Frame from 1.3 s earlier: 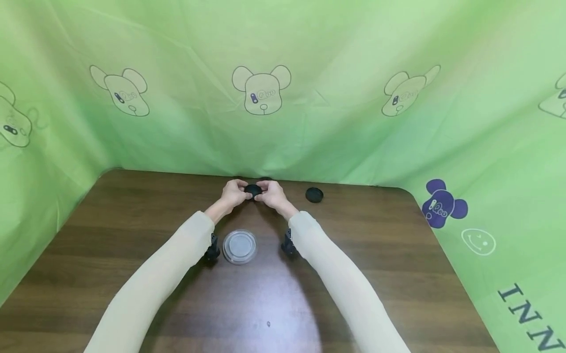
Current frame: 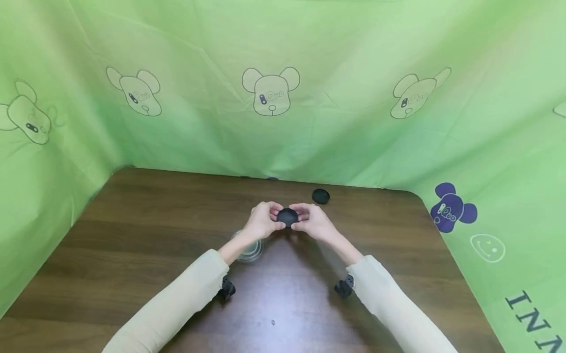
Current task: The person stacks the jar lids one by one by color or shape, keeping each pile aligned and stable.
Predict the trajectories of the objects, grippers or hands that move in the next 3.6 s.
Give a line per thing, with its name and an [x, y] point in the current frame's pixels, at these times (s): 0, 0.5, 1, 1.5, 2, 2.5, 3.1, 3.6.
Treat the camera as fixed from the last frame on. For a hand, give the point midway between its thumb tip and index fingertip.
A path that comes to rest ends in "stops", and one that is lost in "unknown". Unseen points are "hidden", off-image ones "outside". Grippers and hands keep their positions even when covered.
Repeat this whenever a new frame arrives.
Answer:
black jar lid: [287, 217] [312, 233] [325, 244] stops
left hand: [299, 217] [323, 235] [335, 246] [338, 247] [339, 246] [335, 242] [325, 216] [327, 199]
right hand: [306, 216] [332, 234] [344, 245] [347, 247] [347, 247] [349, 241] [350, 217] [349, 203]

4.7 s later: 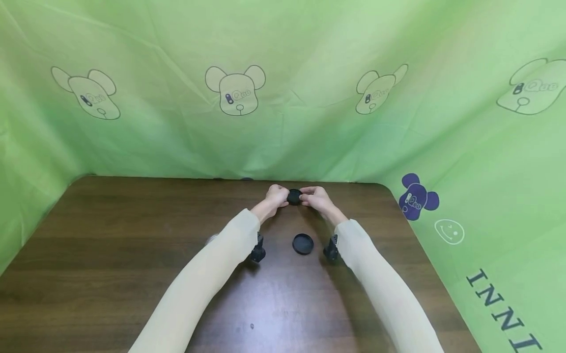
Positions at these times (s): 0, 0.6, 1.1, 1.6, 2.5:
black jar lid: [294, 196] [293, 198] [294, 203] [299, 215] [303, 238]
left hand: [302, 191] [304, 197] [306, 203] [311, 216] [316, 239]
right hand: [315, 194] [312, 196] [312, 203] [318, 215] [324, 239]

